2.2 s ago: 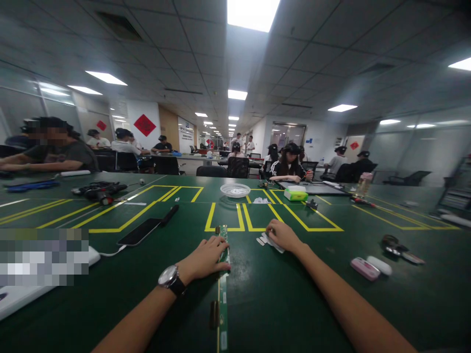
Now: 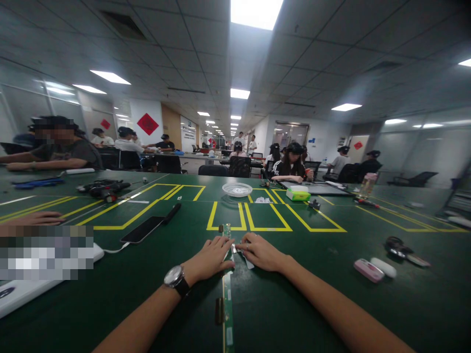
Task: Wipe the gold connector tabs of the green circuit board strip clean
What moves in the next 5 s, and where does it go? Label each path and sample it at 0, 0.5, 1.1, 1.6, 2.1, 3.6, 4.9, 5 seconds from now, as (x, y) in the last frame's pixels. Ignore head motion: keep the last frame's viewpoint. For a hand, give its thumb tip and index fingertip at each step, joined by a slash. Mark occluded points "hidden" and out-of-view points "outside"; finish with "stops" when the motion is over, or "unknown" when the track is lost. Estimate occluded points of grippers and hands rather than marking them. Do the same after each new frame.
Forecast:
green circuit board strip: hidden (228, 286) (229, 286) (228, 287) (228, 289) (228, 288) (274, 227) (271, 229)
white flat ribbon cable: (246, 258) (245, 259) (237, 251) (241, 259) (241, 260) (247, 259) (291, 236) (300, 246)
right hand: (245, 253)/(234, 247) (243, 253)/(235, 250) (240, 253)/(235, 250) (242, 250)/(239, 251) (241, 250)/(239, 251) (243, 249)/(237, 248) (295, 228)/(296, 230) (295, 229)/(297, 229)

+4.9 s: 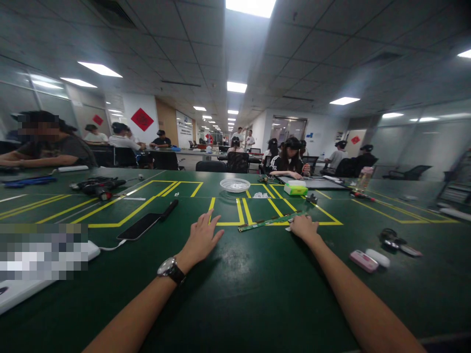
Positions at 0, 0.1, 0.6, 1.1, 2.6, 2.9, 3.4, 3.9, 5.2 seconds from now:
green circuit board strip: (272, 222) (269, 223) (265, 222) (279, 219) (250, 229) (216, 279) (217, 280) (218, 279) (230, 280)
white flat ribbon cable: (289, 229) (298, 239) (295, 239) (297, 240) (297, 234) (297, 234) (302, 234) (259, 232) (246, 253)
left hand: (222, 230)/(221, 217) (222, 233)/(223, 219) (226, 240)/(228, 224) (229, 246)/(231, 229) (231, 240)/(235, 226) (229, 240)/(233, 228) (226, 255)/(229, 234) (228, 253)/(228, 234) (236, 254)/(233, 234)
right hand: (293, 222)/(294, 224) (293, 223)/(295, 223) (288, 223)/(287, 220) (290, 221)/(290, 220) (266, 229)/(265, 224) (233, 264)/(224, 250) (271, 222)/(268, 220) (259, 231)/(260, 231) (237, 240)/(236, 239)

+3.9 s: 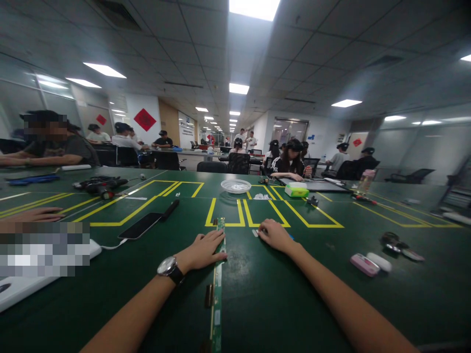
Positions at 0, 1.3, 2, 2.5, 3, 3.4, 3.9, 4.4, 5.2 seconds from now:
green circuit board strip: (218, 280) (229, 281) (230, 281) (230, 281) (230, 280) (229, 277) (243, 238) (282, 218) (279, 217)
white flat ribbon cable: (259, 233) (246, 255) (246, 255) (245, 255) (245, 255) (241, 246) (267, 239) (289, 235) (286, 237)
left hand: (228, 254)/(228, 235) (236, 255)/(233, 235) (236, 255)/(233, 236) (237, 254)/(234, 236) (237, 253)/(235, 236) (234, 248)/(234, 228) (227, 236)/(229, 223) (232, 252)/(237, 236) (232, 252)/(237, 233)
right hand: (259, 233)/(260, 233) (237, 241)/(236, 240) (237, 241)/(235, 240) (236, 242)/(236, 245) (237, 242)/(236, 245) (238, 242)/(230, 234) (266, 228)/(260, 227) (292, 224)/(290, 220) (285, 223)/(289, 215)

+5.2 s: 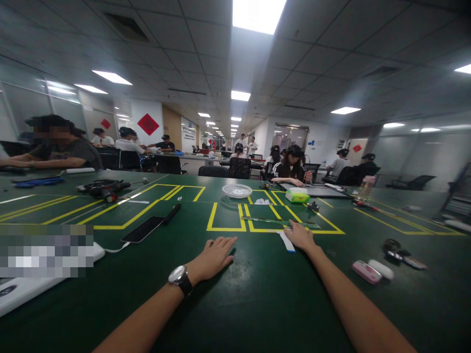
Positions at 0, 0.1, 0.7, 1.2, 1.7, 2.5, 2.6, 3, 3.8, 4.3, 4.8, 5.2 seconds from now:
green circuit board strip: (280, 223) (279, 223) (228, 238) (219, 282) (215, 285) (216, 285) (216, 285) (217, 286) (222, 284) (224, 285) stops
white flat ribbon cable: (287, 241) (287, 241) (287, 241) (287, 241) (287, 241) (293, 243) (292, 243) (260, 251) (255, 258) (252, 258) (247, 260) (246, 260)
left hand: (233, 257)/(238, 238) (233, 257)/(238, 239) (227, 241)/(233, 232) (228, 258)/(235, 244) (230, 260)/(232, 244) (229, 258)/(231, 243) (230, 259)/(231, 243) stops
right hand: (286, 229)/(290, 221) (285, 226)/(289, 220) (244, 251)/(239, 239) (237, 271)/(231, 261) (245, 252)/(237, 247) (270, 232)/(266, 227) (266, 235)/(263, 229) (248, 247)/(243, 237) (249, 249)/(245, 250) (249, 249)/(244, 245) (243, 250)/(242, 247) (241, 251)/(239, 246)

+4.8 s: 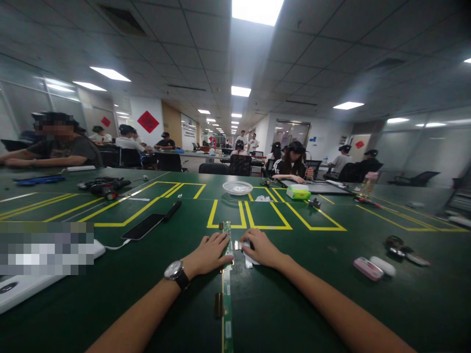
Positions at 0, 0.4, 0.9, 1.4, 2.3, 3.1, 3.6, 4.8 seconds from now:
green circuit board strip: (226, 282) (228, 282) (225, 283) (224, 281) (235, 256) (273, 224) (247, 244) (230, 281)
white flat ribbon cable: (247, 257) (247, 257) (247, 258) (247, 258) (259, 247) (288, 234) (299, 235) (259, 237)
right hand: (244, 247)/(242, 244) (242, 247)/(239, 243) (242, 248)/(238, 245) (241, 248)/(237, 245) (258, 236)/(247, 233) (286, 226)/(287, 220) (264, 235)/(262, 229) (260, 236)/(256, 234)

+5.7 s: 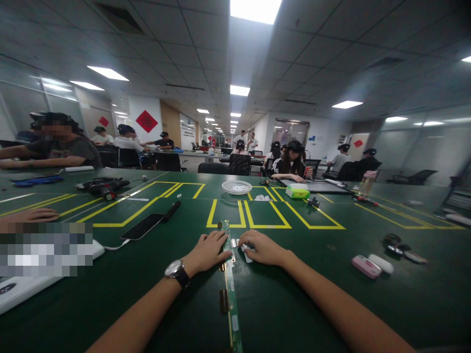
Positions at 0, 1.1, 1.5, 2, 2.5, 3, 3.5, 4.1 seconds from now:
green circuit board strip: (230, 282) (230, 281) (229, 281) (228, 282) (227, 282) (227, 279) (244, 244) (264, 225)
white flat ribbon cable: (247, 253) (245, 254) (244, 253) (245, 254) (246, 255) (245, 253) (268, 240) (282, 232)
left hand: (232, 252)/(231, 235) (232, 252)/(231, 235) (232, 252)/(231, 235) (232, 252)/(232, 236) (232, 253)/(233, 236) (232, 243)/(234, 232) (229, 242)/(230, 232) (232, 248)/(232, 235)
right hand: (248, 251)/(239, 248) (244, 248)/(237, 246) (244, 248)/(236, 248) (245, 248)/(235, 247) (245, 248)/(232, 247) (245, 244)/(233, 244) (270, 231)/(262, 229) (287, 227)/(280, 223)

